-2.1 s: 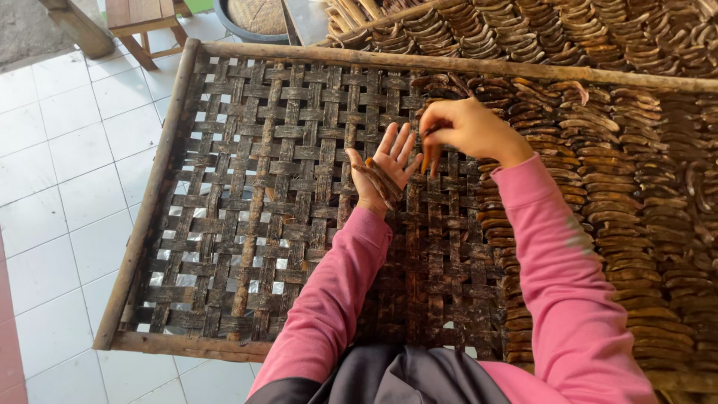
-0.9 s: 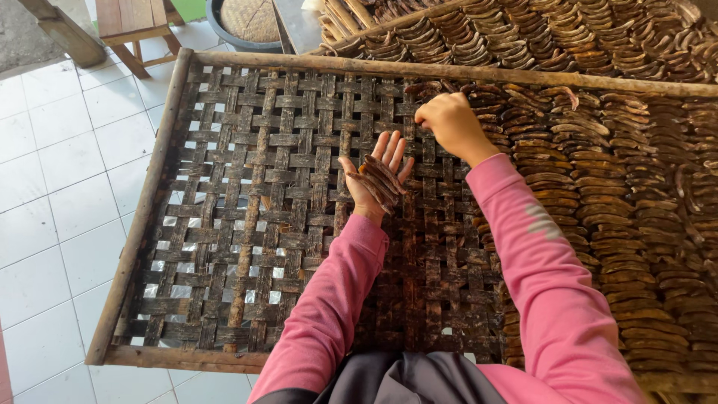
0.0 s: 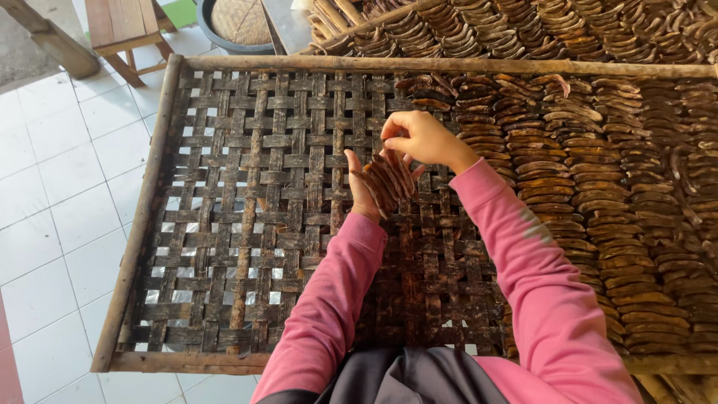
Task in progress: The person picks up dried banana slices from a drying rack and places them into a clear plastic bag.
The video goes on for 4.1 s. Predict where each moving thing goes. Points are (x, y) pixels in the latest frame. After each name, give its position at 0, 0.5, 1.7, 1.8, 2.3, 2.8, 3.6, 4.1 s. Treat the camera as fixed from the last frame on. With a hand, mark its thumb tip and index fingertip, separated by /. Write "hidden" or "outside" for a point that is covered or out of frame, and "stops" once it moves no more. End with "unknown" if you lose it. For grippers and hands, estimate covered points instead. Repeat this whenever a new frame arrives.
bunch of dried banana slices: (386, 182) (385, 178) (380, 175) (381, 173) (390, 170) (406, 165) (394, 155) (255, 376)
dark dried banana slice: hidden hidden hidden hidden (401, 147) (418, 142) (399, 130) hidden
left hand: (342, 151)/(396, 137) (338, 153)/(391, 132) (335, 156)/(381, 132) (333, 156)/(379, 133) (342, 151)/(387, 127) (359, 143)/(405, 120) (339, 139)/(385, 110) (196, 388)/(213, 350)
right hand: (385, 143)/(384, 139) (432, 99)/(427, 83) (404, 122)/(402, 114) (394, 137)/(386, 127) (445, 83)/(450, 76) (434, 85)/(435, 81) (422, 139)/(422, 125) outside

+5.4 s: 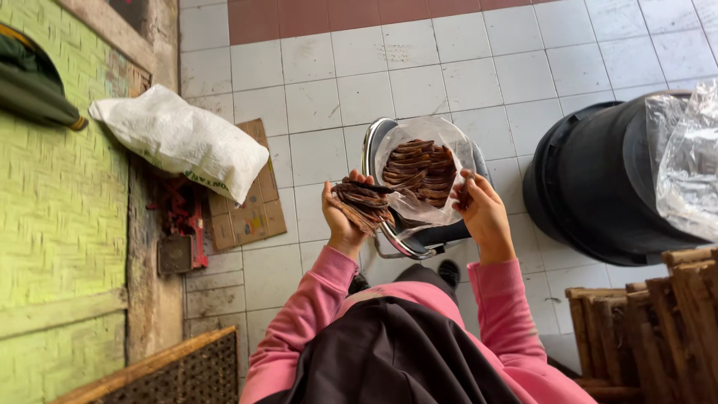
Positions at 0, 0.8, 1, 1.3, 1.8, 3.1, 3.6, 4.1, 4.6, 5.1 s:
bunch of dried banana slices: (361, 204) (357, 161) (391, 154) (460, 179) (505, 215) (504, 199) (498, 204) (493, 199) (493, 203) (519, 173)
dark dried banana slice: (368, 186) (371, 150) (408, 145) (479, 181) (522, 230) (516, 215) (512, 218) (505, 218) (521, 225) (523, 231)
left hand: (326, 184)/(354, 174) (336, 130)/(365, 129) (381, 112)/(411, 120) (474, 142)/(497, 164) (540, 190)/(549, 221) (549, 190)/(542, 218) (540, 196)/(536, 222) (540, 189)/(535, 219) (544, 202)/(529, 230) (569, 164)/(553, 207)
right hand: (472, 180)/(463, 172) (452, 186)/(447, 178) (459, 195)/(459, 192) (468, 237)/(470, 235) (486, 235)/(488, 229) (487, 231)/(513, 226) (485, 236)/(508, 238) (480, 268)/(494, 261) (522, 219)/(532, 225) (508, 230)/(518, 235)

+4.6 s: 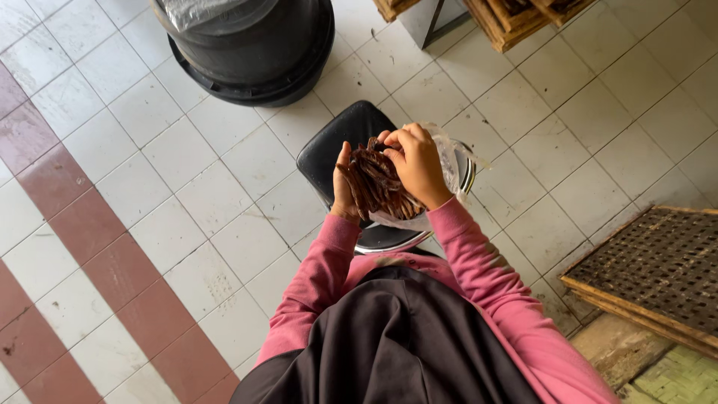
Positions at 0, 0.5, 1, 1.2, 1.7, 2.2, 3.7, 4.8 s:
bunch of dried banana slices: (372, 180) (336, 178) (329, 178) (330, 180) (359, 179) (360, 187) (338, 176) (316, 178)
left hand: (343, 141)/(379, 137) (304, 145)/(347, 132) (292, 150)/(335, 131) (295, 151)/(338, 132) (332, 143)/(372, 131) (336, 147)/(369, 138) (307, 142)/(340, 129) (281, 151)/(314, 132)
right hand: (383, 151)/(386, 141) (390, 153)/(391, 144) (365, 159)/(363, 160) (368, 157)/(360, 158) (390, 158)/(391, 148) (370, 173)/(363, 153) (384, 145)/(380, 142) (358, 167)/(358, 159)

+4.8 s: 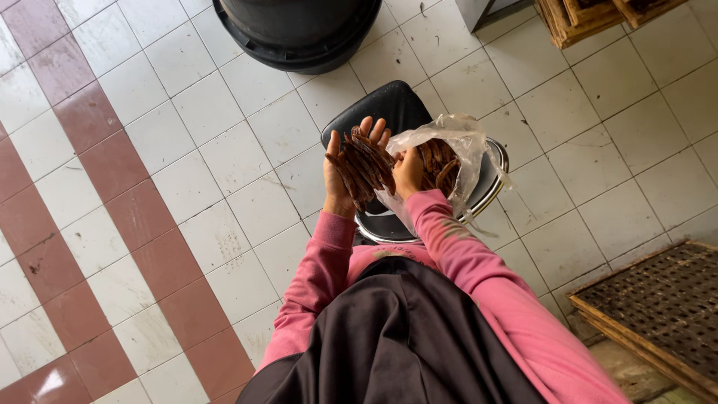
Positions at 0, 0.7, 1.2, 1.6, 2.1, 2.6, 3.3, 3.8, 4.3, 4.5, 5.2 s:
bunch of dried banana slices: (361, 166) (374, 174) (376, 178) (384, 181) (353, 159) (375, 166) (380, 179) (353, 176) (343, 174) (343, 175) (356, 169)
left hand: (332, 132)/(368, 117) (346, 140)/(386, 127) (349, 140)/(389, 127) (357, 137)/(399, 128) (322, 124)/(360, 105) (347, 126)/(388, 114) (363, 135)/(405, 133) (323, 136)/(365, 123) (311, 137)/(351, 121) (313, 136)/(352, 122) (330, 128)/(369, 120)
right hand: (397, 157)/(399, 149) (370, 169)/(377, 164) (441, 150)/(437, 148) (409, 162)/(418, 156) (397, 149)/(402, 146) (405, 141)/(410, 142) (396, 178)/(396, 158) (411, 169)/(417, 156) (396, 147)/(401, 148) (393, 150)/(399, 153) (380, 155)/(390, 151)

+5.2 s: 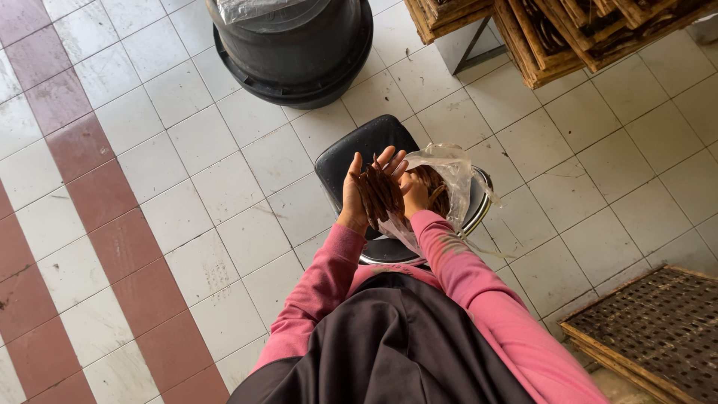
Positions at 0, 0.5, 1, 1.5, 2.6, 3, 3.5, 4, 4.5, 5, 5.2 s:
bunch of dried banana slices: (379, 193) (386, 196) (387, 199) (364, 188) (367, 189) (391, 199) (368, 192) (370, 189) (393, 197) stops
dried banana slice: hidden hidden hidden (374, 160) (379, 166) (409, 168) (423, 179) hidden hidden hidden hidden
left hand: (356, 154)/(392, 148) (361, 154)/(397, 148) (363, 155)/(403, 147) (336, 155)/(372, 139) (339, 154)/(377, 141) (369, 155)/(412, 150) (344, 151)/(384, 141) (343, 149)/(383, 138) (378, 153)/(421, 152) (375, 155)/(413, 148) (372, 156)/(411, 149)
right hand: (391, 183)/(400, 179) (405, 193)/(407, 181) (400, 193)/(402, 180) (421, 173)/(417, 170) (410, 174)/(409, 173) (407, 180)/(411, 170) (422, 179)/(420, 174) (411, 165)/(415, 165) (400, 171)/(404, 166) (402, 191)/(405, 179) (400, 191)/(402, 177)

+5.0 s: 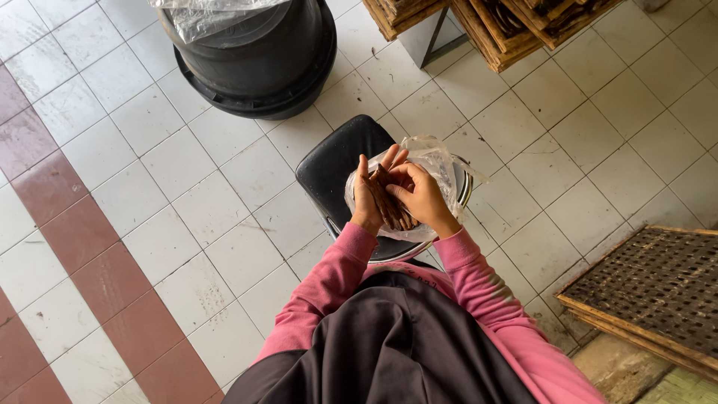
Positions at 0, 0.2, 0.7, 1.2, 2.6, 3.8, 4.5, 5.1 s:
bunch of dried banana slices: (383, 196) (380, 197) (372, 200) (371, 196) (378, 198) (375, 199) (378, 202) (403, 174)
left hand: (360, 156)/(396, 146) (358, 157)/(394, 147) (343, 162)/(376, 145) (342, 160)/(374, 143) (347, 155)/(386, 141) (350, 158)/(391, 146) (351, 165)/(392, 155) (376, 126)/(422, 118)
right hand: (390, 188)/(392, 176) (388, 189)/(389, 175) (405, 179)/(410, 172) (409, 168)/(413, 164) (382, 188)/(384, 175) (412, 163)/(414, 156) (407, 178)/(411, 173) (430, 165)/(434, 154)

